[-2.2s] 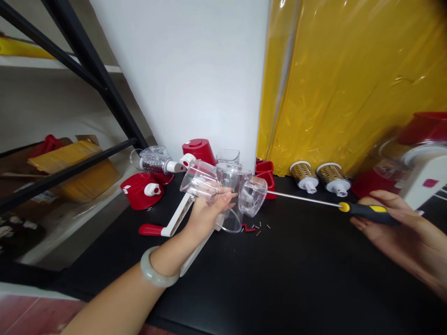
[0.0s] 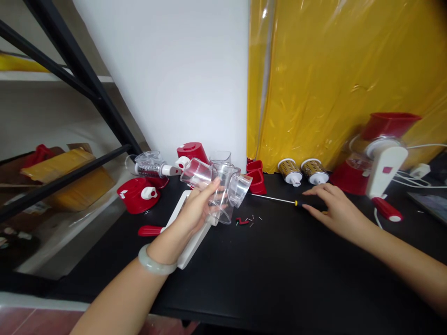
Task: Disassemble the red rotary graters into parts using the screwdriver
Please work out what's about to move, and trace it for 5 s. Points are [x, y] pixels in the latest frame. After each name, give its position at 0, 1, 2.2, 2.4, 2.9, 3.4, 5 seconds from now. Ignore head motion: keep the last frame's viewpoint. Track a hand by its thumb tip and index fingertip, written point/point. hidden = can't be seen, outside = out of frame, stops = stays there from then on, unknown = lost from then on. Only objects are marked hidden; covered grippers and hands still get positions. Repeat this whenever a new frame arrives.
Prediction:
clear plastic grater housing: [218, 181] [227, 191] [233, 192] [232, 191] [230, 188] [231, 189] [212, 178]
left hand: [220, 178]/[218, 185] [236, 209]/[220, 186] [239, 211]/[225, 187] [236, 208]/[224, 188] [232, 199]/[226, 185] [234, 206]/[223, 186] [216, 176]/[213, 181]
right hand: [302, 207]/[300, 197] [246, 207]/[242, 200] [250, 194]/[244, 188] [252, 195]/[247, 188] [256, 197]/[250, 186] [258, 192]/[252, 186] [307, 203]/[307, 198]

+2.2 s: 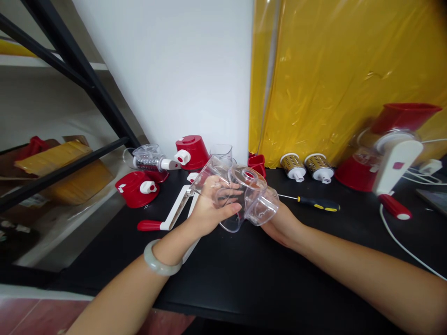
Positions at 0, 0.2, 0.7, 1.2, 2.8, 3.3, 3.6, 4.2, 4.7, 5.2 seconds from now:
clear plastic grater housing: [234, 188] [233, 186] [231, 183] [232, 185] [212, 173] [207, 172] [208, 171] [213, 173] stops
black and yellow screwdriver: [303, 200] [303, 200] [303, 200] [303, 200] [305, 194] [311, 194] stops
left hand: [240, 207]/[226, 182] [238, 204]/[225, 183] [233, 195]/[227, 180] [235, 202]/[224, 181] [216, 171]/[213, 176] [212, 170]/[209, 175] [212, 170]/[210, 175] [218, 176]/[212, 176] stops
right hand: [252, 190]/[246, 184] [254, 191]/[249, 184] [258, 193]/[252, 181] [261, 188]/[254, 182] [311, 199]/[310, 194] [313, 202]/[310, 193] [313, 202]/[311, 193] [313, 200]/[311, 193] [314, 200]/[310, 194] [313, 200]/[318, 190]

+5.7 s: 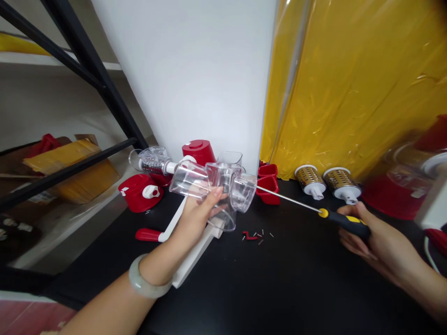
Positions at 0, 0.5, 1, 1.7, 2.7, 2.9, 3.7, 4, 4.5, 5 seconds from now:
black and yellow screwdriver: [329, 215] [331, 212] [331, 214] hidden [337, 206] [341, 206] [346, 208] [342, 211] [345, 205] [346, 204]
right hand: [355, 203]/[340, 219] [371, 197]/[339, 212] [365, 199]/[337, 210] unknown

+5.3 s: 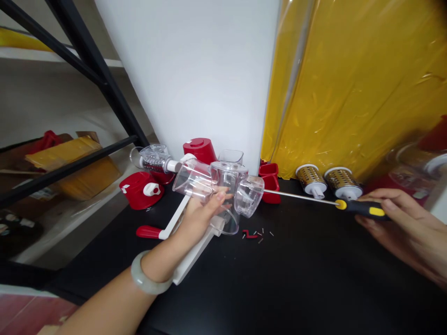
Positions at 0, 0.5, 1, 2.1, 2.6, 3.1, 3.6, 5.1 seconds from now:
clear plastic grater housing: [220, 185] [222, 186] [222, 186] hidden [238, 199] [234, 197] [233, 199] [225, 196]
black and yellow screwdriver: [346, 206] [352, 210] [360, 214] [396, 264] [386, 254] [372, 256] [394, 280] [394, 280]
clear plastic base plate: hidden hidden hidden [312, 252] [312, 252] [312, 252] [306, 245] [282, 228]
right hand: [375, 204]/[370, 200] [371, 202]/[364, 204] [378, 201]/[376, 206] [423, 253]/[412, 250] [405, 253]/[392, 242] [373, 260]/[366, 247] [318, 266]/[301, 245] [288, 241]/[281, 212]

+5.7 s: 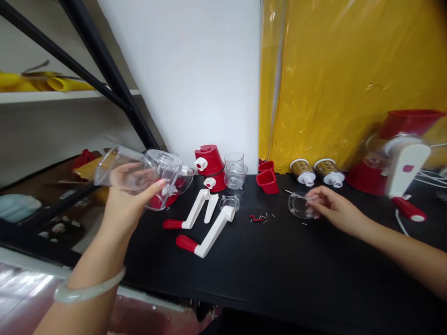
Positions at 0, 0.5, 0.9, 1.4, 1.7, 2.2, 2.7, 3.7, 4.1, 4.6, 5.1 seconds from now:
clear plastic grater housing: [143, 174] [157, 186] [159, 188] [161, 187] [163, 187] [224, 175] [238, 169] [268, 176] [263, 171] [255, 172] [255, 170]
clear plastic base plate: [302, 206] [278, 208] [239, 193] [228, 197] stops
red food pusher: [266, 167] [266, 167] [266, 167] [266, 167] [266, 167] [264, 167] [278, 167] hidden hidden hidden hidden
red food pusher: [268, 181] [268, 181] [268, 181] [268, 181] [268, 181] [268, 181] [285, 180] stops
left hand: [166, 182]/[141, 166] [174, 193]/[152, 179] [177, 195]/[156, 182] [180, 195]/[161, 182] [181, 194]/[162, 182] [227, 175]/[213, 169] [248, 173]/[228, 169] [257, 180]/[264, 150] [232, 170]/[235, 152] [239, 166]/[240, 159] [240, 165]/[240, 159]
right hand: [306, 201]/[307, 199] [285, 201]/[287, 202] [244, 193]/[241, 186] [230, 196]/[225, 187] [246, 182]/[244, 184] [265, 176]/[265, 172] [279, 175]/[279, 171] [271, 173]/[245, 147] [257, 166]/[252, 144] [248, 171]/[246, 151] [249, 168]/[248, 149]

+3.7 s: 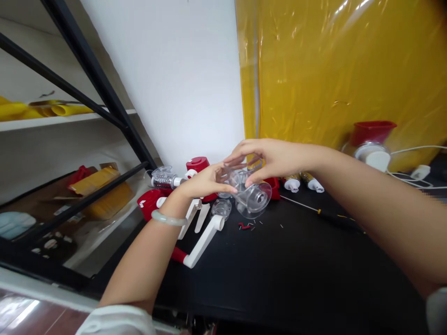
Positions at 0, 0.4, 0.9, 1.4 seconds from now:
left hand: [237, 190]/[244, 163] [220, 181]/[222, 164] [227, 176]/[228, 170] [229, 176]/[228, 169]
right hand: [246, 184]/[224, 162] [242, 176]/[238, 156] [236, 181]/[235, 162] [238, 178]/[236, 160]

